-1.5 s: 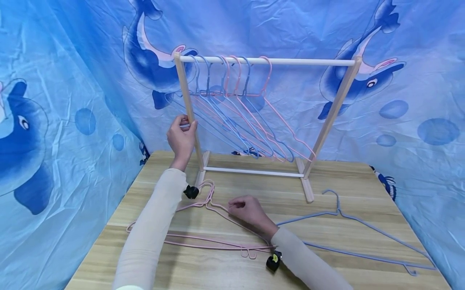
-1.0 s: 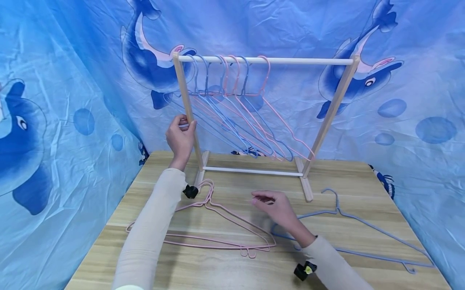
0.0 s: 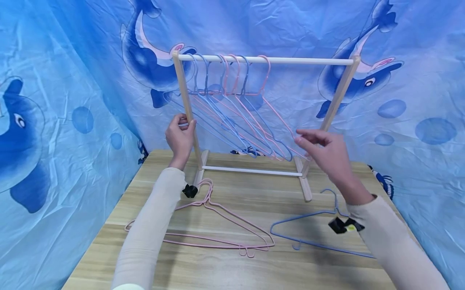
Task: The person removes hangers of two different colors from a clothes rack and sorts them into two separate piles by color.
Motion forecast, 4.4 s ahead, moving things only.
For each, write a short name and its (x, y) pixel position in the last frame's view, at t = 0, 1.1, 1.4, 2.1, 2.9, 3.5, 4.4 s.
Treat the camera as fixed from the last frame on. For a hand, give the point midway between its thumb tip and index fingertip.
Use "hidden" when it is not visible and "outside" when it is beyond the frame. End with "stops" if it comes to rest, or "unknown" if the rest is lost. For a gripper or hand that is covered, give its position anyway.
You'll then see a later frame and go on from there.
pink wire hanger: (266, 117) (266, 117) (268, 115) (280, 108) (310, 116) (316, 142) (304, 176)
right hand: (293, 135) (270, 110) (272, 109) (287, 99) (322, 111) (328, 138) (317, 171)

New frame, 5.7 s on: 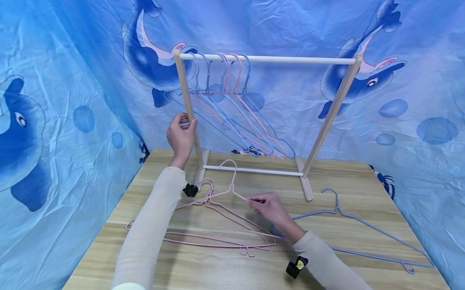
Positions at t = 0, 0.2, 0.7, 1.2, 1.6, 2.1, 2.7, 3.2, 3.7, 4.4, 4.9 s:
pink wire hanger: (231, 208) (224, 213) (214, 219) stops
right hand: (243, 203) (235, 206) (224, 212) (223, 213) (222, 213) (225, 212) (253, 201) (282, 167) (283, 128) (260, 115) (258, 115)

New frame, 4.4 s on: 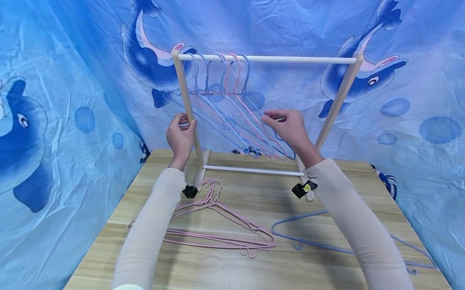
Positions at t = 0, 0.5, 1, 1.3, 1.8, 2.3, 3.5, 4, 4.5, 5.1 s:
blue wire hanger: (249, 116) (249, 116) (257, 111) (265, 105) (282, 109) (302, 125) (340, 173) (347, 191) (349, 214) (348, 230)
right hand: (260, 115) (257, 115) (266, 107) (278, 102) (299, 107) (318, 128) (362, 174) (371, 194) (376, 211) (374, 224)

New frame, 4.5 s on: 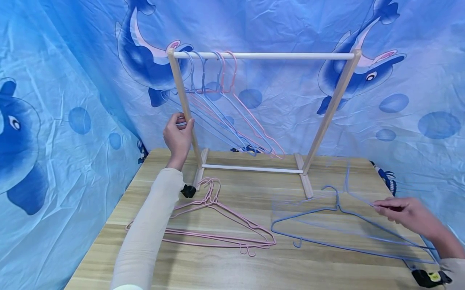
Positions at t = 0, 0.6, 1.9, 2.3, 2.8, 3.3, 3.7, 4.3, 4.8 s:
blue wire hanger: (347, 211) (346, 227) (340, 230) stops
right hand: (375, 208) (373, 221) (357, 209) (346, 173) (320, 140) (285, 120) (264, 113) (247, 112) (244, 112)

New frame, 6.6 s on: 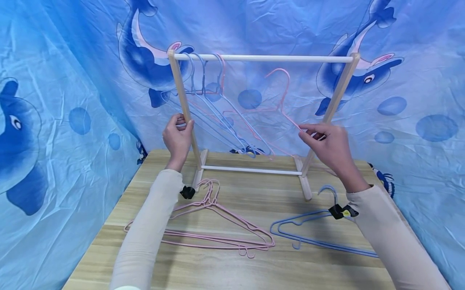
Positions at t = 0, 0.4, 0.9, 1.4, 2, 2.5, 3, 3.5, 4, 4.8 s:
pink wire hanger: (279, 132) (280, 144) (281, 158) (262, 183) (235, 202) (215, 216) (211, 219) stops
right hand: (297, 129) (300, 142) (298, 155) (278, 179) (252, 195) (230, 209) (224, 212) (223, 215) (222, 218) (245, 196)

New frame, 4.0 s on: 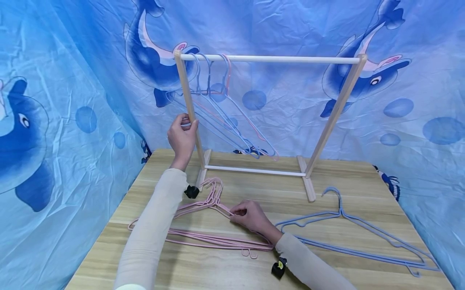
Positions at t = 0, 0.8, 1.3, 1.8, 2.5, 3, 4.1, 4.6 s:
right hand: (225, 218) (249, 197) (274, 174) (282, 132) (260, 117) (249, 118) stops

